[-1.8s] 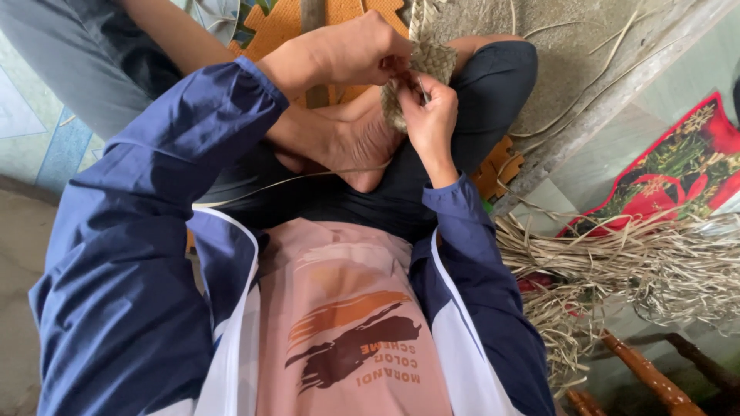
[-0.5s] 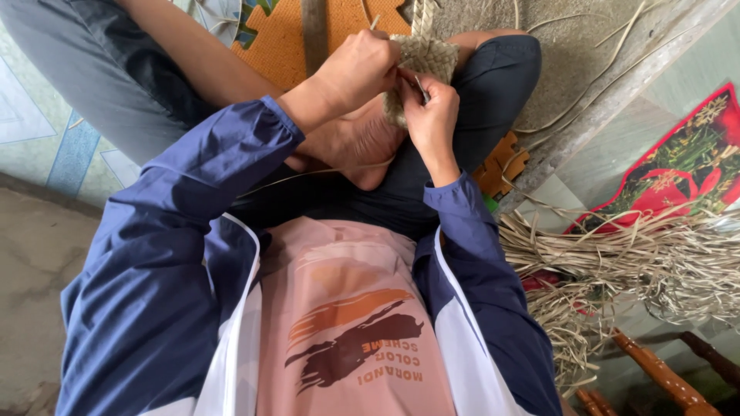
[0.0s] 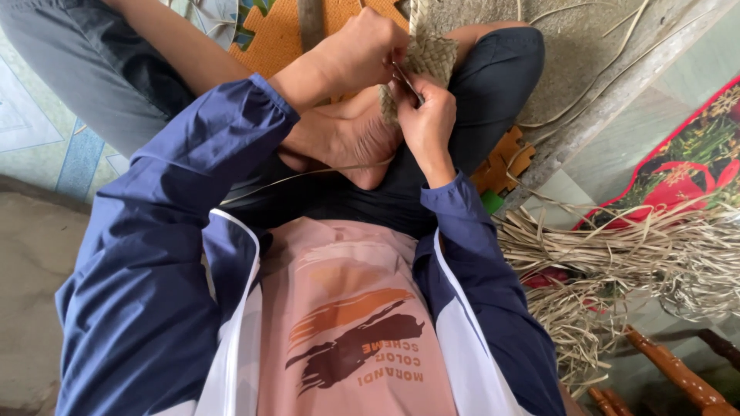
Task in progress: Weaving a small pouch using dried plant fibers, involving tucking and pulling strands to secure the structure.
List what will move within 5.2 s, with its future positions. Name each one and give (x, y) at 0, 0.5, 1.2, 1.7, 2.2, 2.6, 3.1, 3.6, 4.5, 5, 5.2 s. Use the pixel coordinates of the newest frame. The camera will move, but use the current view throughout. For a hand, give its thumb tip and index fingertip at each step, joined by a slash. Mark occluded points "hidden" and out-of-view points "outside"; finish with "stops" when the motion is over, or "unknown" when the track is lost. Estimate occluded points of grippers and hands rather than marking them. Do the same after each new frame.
small woven fiber pouch with handle: (421, 67) (421, 65) (419, 65) (420, 65) (417, 64) (417, 64) (416, 83) (427, 115) (443, 121) (420, 116) (419, 115)
thin metal weaving tool with pink handle: (407, 83) (410, 89) (410, 95) (419, 93) (414, 91) (416, 94) hidden hidden hidden hidden hidden
left hand: (386, 71)/(396, 62) (381, 73)/(389, 63) (382, 71)/(386, 63) (385, 62)/(385, 58) (377, 62)/(379, 57) (377, 64)/(382, 57) (381, 77)/(384, 71) (401, 110)/(406, 105) (409, 118)/(417, 117) (400, 117)/(401, 113) (399, 112)/(398, 110)
right hand: (395, 86)/(397, 79) (394, 85)/(403, 80) (393, 91)/(406, 77) (401, 93)/(409, 78) (396, 95)/(409, 76) (398, 94)/(405, 77) (437, 117)/(432, 97) (449, 147)/(446, 134) (453, 163)/(451, 153) (440, 167)/(437, 148) (436, 163)/(434, 146)

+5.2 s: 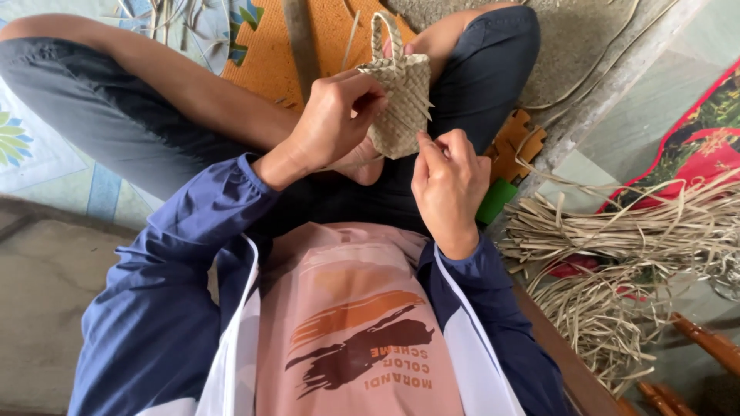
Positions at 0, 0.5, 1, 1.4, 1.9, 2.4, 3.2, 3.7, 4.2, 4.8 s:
small woven fiber pouch with handle: (400, 104) (401, 102) (400, 102) (401, 102) (399, 96) (396, 89) stops
right hand: (425, 150)/(420, 133) (421, 154)/(416, 141) (421, 151)/(417, 137) (414, 155)/(409, 141) (411, 145)/(403, 131) (407, 128)/(398, 113) (401, 123)/(395, 108) (400, 122)/(395, 110) (400, 116)/(395, 116) (399, 116)/(395, 114)

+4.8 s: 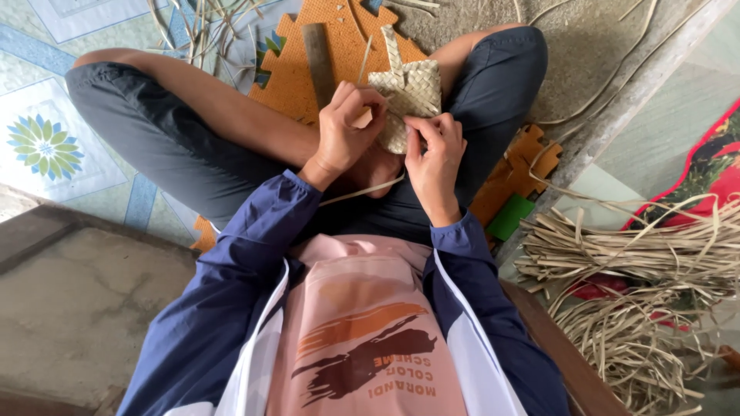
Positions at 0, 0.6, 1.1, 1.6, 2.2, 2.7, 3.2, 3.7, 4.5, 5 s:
small woven fiber pouch with handle: (407, 98) (402, 98) (403, 94) (400, 94) (397, 94) (396, 97) (393, 98) (390, 95) stops
left hand: (385, 104)/(383, 101) (380, 106)/(377, 102) (381, 106)/(374, 101) (383, 112)/(373, 103) (384, 111)/(385, 102) (383, 109)/(381, 105) (377, 109)/(371, 107) (376, 108)/(372, 99) (378, 104)/(376, 97) (370, 103)/(370, 95)
right hand: (407, 126)/(402, 125) (404, 126)/(399, 122) (399, 114)/(400, 110) (383, 101)/(381, 102) (391, 107)/(390, 104) (392, 110)/(388, 105) (388, 111)/(382, 98) (381, 106)/(373, 96) stops

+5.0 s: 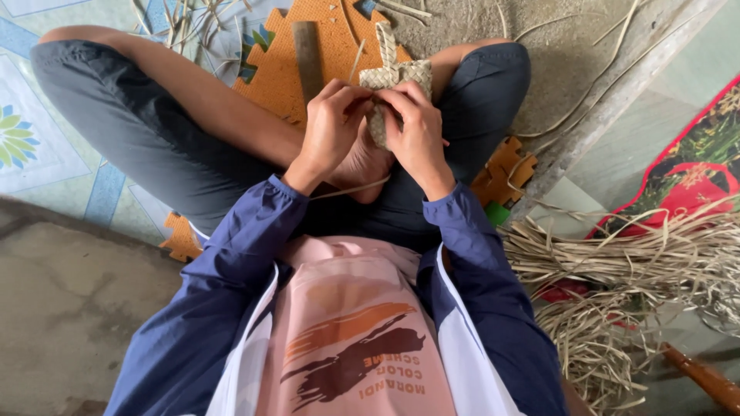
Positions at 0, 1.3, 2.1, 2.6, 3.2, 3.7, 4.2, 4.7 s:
small woven fiber pouch with handle: (393, 90) (397, 90) (397, 94) (398, 106) (399, 106) (398, 107) (400, 105) (390, 109)
thin metal weaving tool with pink handle: hidden hidden hidden hidden (459, 138) (425, 108) (429, 105) hidden
left hand: (370, 101)/(370, 93) (372, 105)/(375, 98) (372, 117)/(376, 107) (367, 114)/(380, 106) (370, 106)/(374, 102) (366, 109)/(365, 98) (371, 106)/(367, 97) (365, 122)/(370, 108)
right hand: (381, 104)/(372, 94) (385, 111)/(380, 102) (392, 117)/(382, 110) (411, 140)/(405, 127) (453, 157)/(450, 152) (409, 115)/(424, 93) (410, 115)/(427, 94) (422, 140)/(437, 113)

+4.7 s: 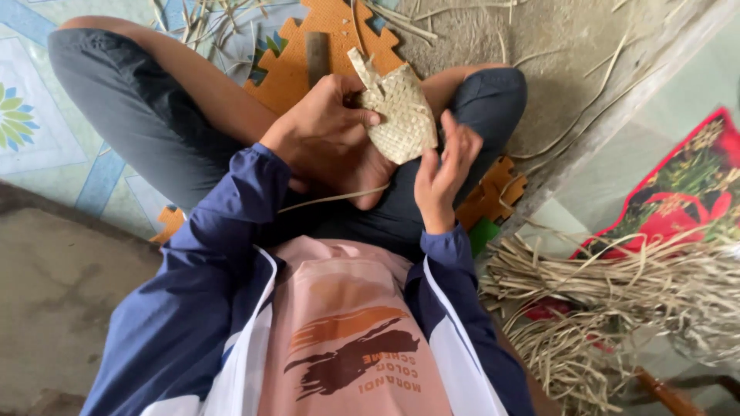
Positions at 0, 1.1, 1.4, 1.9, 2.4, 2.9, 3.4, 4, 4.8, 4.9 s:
small woven fiber pouch with handle: (400, 113) (400, 126) (414, 119) (417, 129) (419, 130) (421, 138) (415, 137) (407, 141) (399, 140) (398, 140)
left hand: (374, 124)/(381, 111) (412, 130)/(426, 82) (408, 125)/(400, 109) (405, 135)/(411, 122) (409, 125)/(407, 123) (408, 119)/(406, 119) (400, 128)/(401, 127) (406, 133)/(407, 108) (384, 138)/(392, 129) (384, 138)/(386, 129)
right hand: (430, 146)/(447, 120) (417, 117)/(419, 126) (425, 105)/(427, 117) (415, 113)/(430, 122) (417, 115)/(434, 127) (417, 119)/(439, 132) (412, 128)/(432, 129) (409, 133)/(430, 129) (403, 158)/(401, 144) (401, 154)/(396, 141)

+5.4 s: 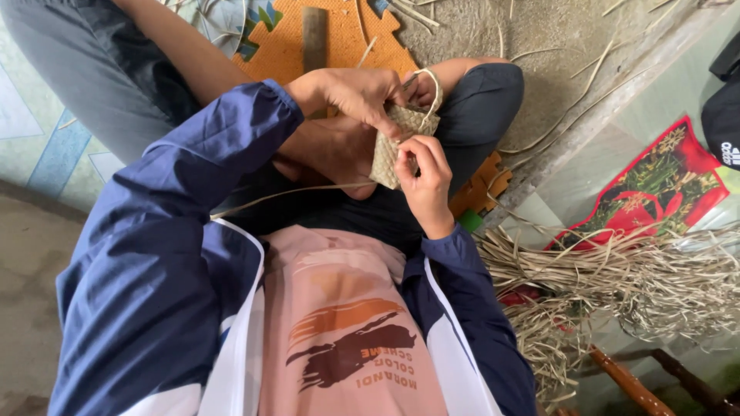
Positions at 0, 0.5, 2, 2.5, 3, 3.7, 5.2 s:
small woven fiber pouch with handle: (400, 141) (398, 139) (426, 100) (428, 99) (431, 101) (422, 106) (411, 126)
left hand: (394, 138)/(385, 135) (384, 143)/(379, 137) (392, 120)/(402, 112) (393, 124)/(390, 111) (405, 121)/(400, 111) (392, 126)/(399, 83) (392, 122)/(405, 73)
right hand: (401, 154)/(399, 147) (400, 157)/(400, 149) (408, 127)/(415, 127) (409, 130)/(417, 129) (417, 142)/(420, 128) (409, 138)/(414, 133) (418, 138)/(426, 124)

